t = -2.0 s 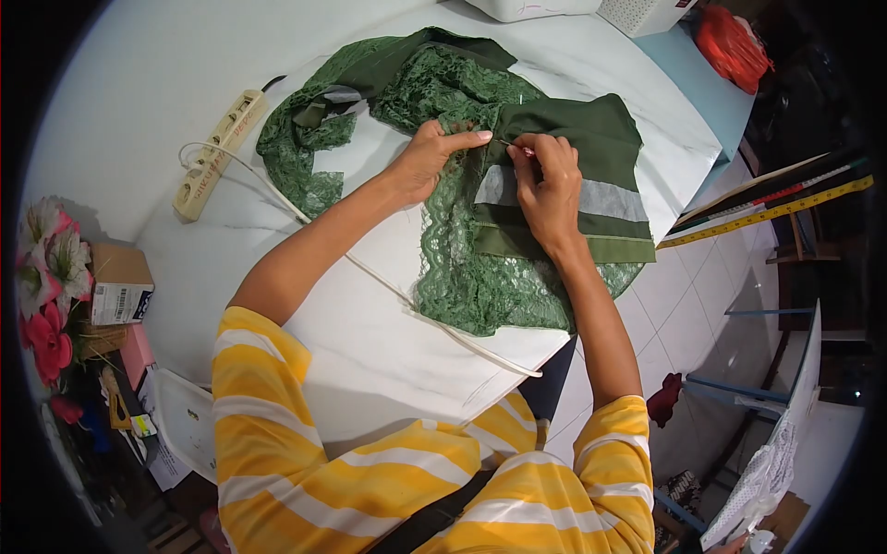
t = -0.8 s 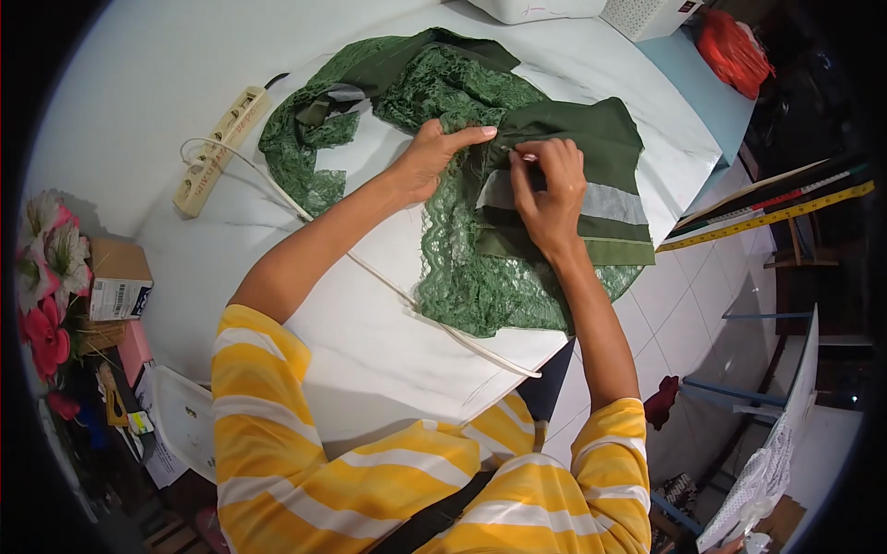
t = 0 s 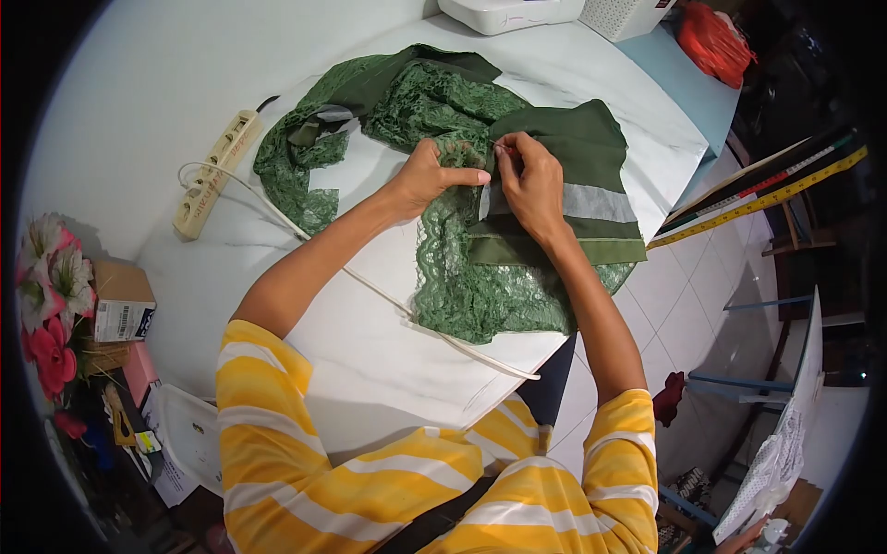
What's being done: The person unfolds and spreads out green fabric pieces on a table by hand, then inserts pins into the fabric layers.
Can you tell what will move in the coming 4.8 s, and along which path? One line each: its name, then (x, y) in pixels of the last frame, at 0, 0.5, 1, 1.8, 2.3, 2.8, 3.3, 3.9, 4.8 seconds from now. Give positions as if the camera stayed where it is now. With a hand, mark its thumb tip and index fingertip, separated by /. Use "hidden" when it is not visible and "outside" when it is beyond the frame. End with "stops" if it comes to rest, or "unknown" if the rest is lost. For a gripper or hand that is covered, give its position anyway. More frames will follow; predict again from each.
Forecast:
small red-handled seam ripper: (510, 151) (517, 160) (511, 164) (510, 165) (512, 163) (512, 164) (513, 164) (511, 163) (496, 165)
left hand: (481, 179)/(486, 163) (474, 151)/(476, 153) (476, 149)/(478, 152) (476, 150)/(477, 155) (471, 153)/(474, 154) (473, 153)/(473, 155) (473, 159)/(466, 158) (473, 158)/(470, 156) (475, 156)/(476, 154)
right hand: (503, 157)/(502, 146) (505, 161)/(512, 154) (503, 168)/(507, 164) (503, 171)/(507, 166) (500, 171)/(503, 167) (503, 168)/(507, 163) (503, 169)/(507, 164) (502, 169)/(506, 165) (500, 174)/(501, 169)

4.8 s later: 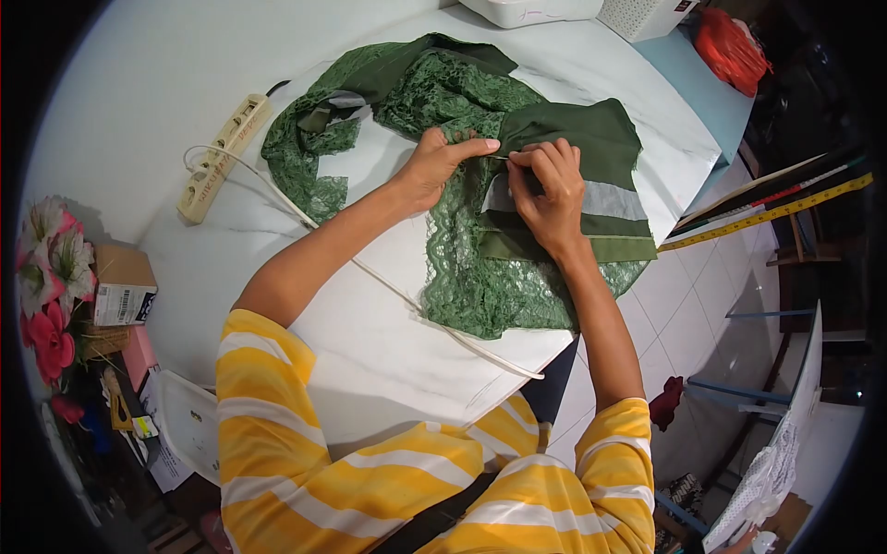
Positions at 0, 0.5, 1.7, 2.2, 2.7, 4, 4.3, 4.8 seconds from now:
green lace and fabric garment: (477, 176) (477, 178) (478, 176) (478, 177) (479, 178) (476, 185) (491, 191) (489, 187)
small red-handled seam ripper: (511, 159) (509, 162) (528, 161) (529, 158) (523, 161) (531, 163) (628, 204) hidden
left hand: (490, 150)/(491, 148) (492, 153)/(493, 150) (491, 150)/(492, 145) (491, 152)/(492, 145) (492, 154)/(494, 148) (496, 163)/(501, 155) (503, 165)/(501, 161) (496, 155)/(486, 156)
right hand: (515, 169)/(516, 164) (513, 172)/(512, 167) (511, 161)/(511, 159) (511, 162)/(512, 165) (507, 168)/(512, 167) (508, 169)/(512, 167) (608, 206)/(603, 204) (552, 377)/(552, 352)

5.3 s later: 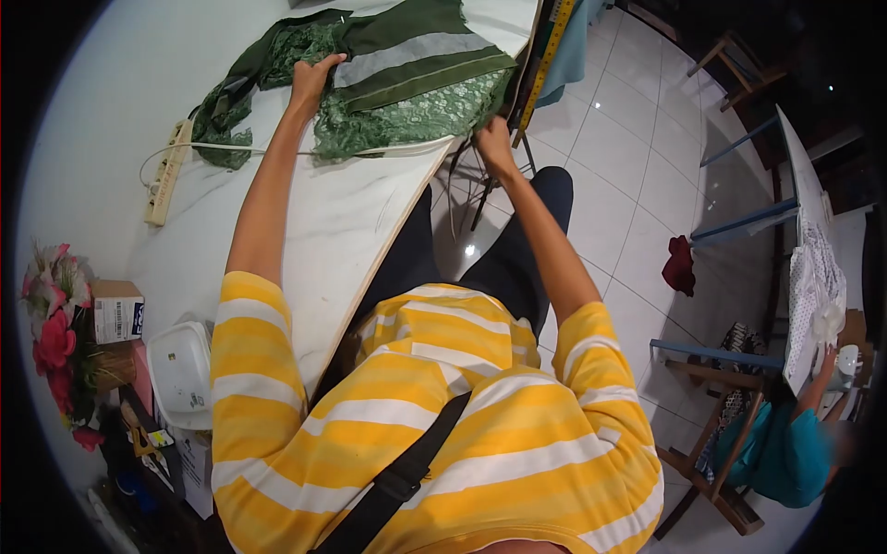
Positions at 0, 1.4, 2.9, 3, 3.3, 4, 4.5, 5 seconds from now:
green lace and fabric garment: (346, 83) (345, 78) (328, 81) (325, 79) (331, 79) (337, 75) (324, 76) (324, 77)
small red-handled seam ripper: hidden (580, 183) (344, 40) (347, 48) (357, 50) (350, 43) (355, 53) (356, 53)
white power cord: (302, 154) (275, 164) stops
left hand: (339, 59)/(336, 69) (337, 53)/(333, 69) (326, 72)/(329, 68) (327, 68)/(329, 64) stops
right hand: (473, 122)/(468, 123) (561, 166)/(557, 158) (338, 46)/(343, 43) (340, 57)/(346, 51) (345, 57)/(353, 50) (357, 51)/(357, 42) (351, 60)/(350, 52) unknown

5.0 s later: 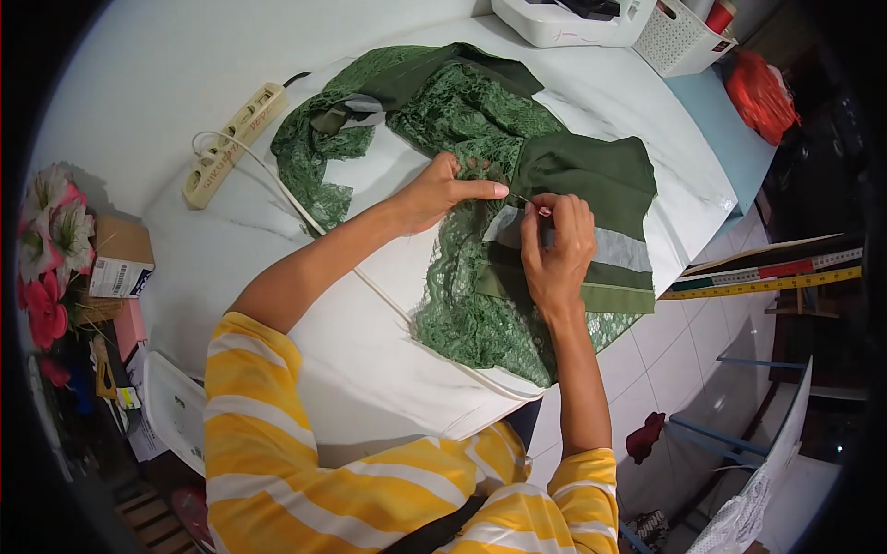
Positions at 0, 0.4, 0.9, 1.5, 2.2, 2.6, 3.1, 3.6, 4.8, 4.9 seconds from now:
green lace and fabric garment: (484, 209) (484, 210) (483, 210) (483, 210) (483, 208) (484, 209) (485, 208) (484, 206) (506, 203) (507, 203)
left hand: (502, 195)/(505, 187) (501, 194)/(505, 187) (501, 194)/(506, 187) (501, 193)/(506, 186) (499, 191)/(505, 186) (499, 191)/(502, 187) (501, 190)/(504, 186) (502, 184)/(501, 185) (496, 200)/(512, 171) (494, 200)/(509, 172)

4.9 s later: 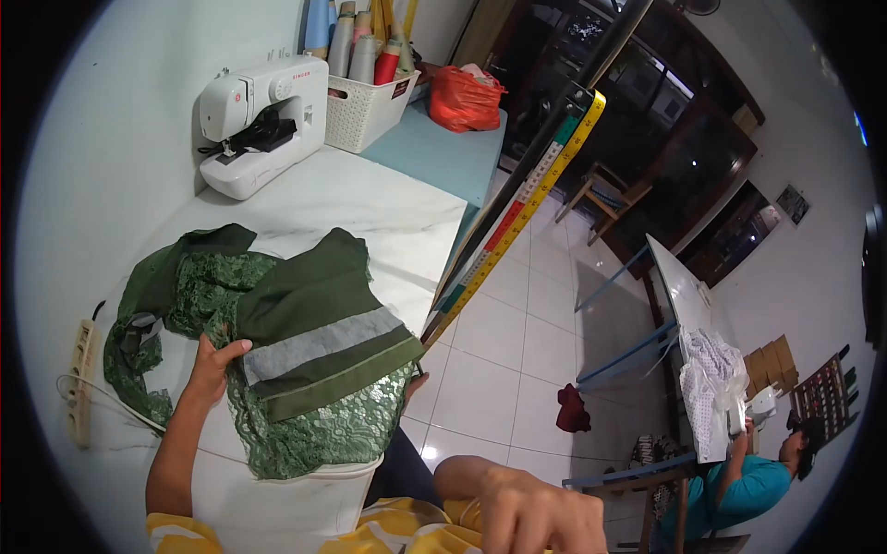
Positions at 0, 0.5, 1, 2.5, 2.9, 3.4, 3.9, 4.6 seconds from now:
left hand: (246, 349)/(247, 322) (235, 347)/(236, 317) (237, 346)/(241, 321) (235, 335)/(236, 318) stops
right hand: outside outside (287, 319)/(283, 331) (251, 329)/(257, 326) stops

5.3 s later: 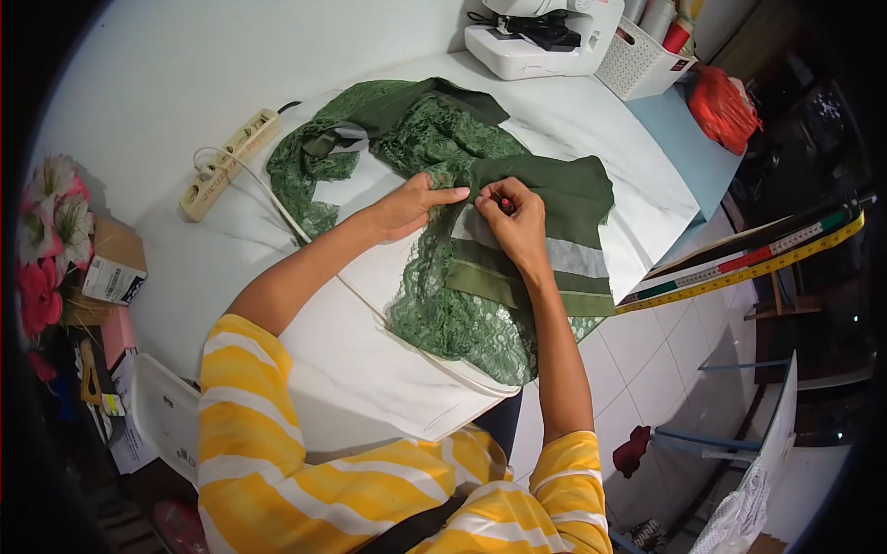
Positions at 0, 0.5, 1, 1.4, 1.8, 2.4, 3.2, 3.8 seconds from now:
left hand: (464, 197)/(471, 194) (455, 203)/(466, 186) (459, 199)/(457, 189) stops

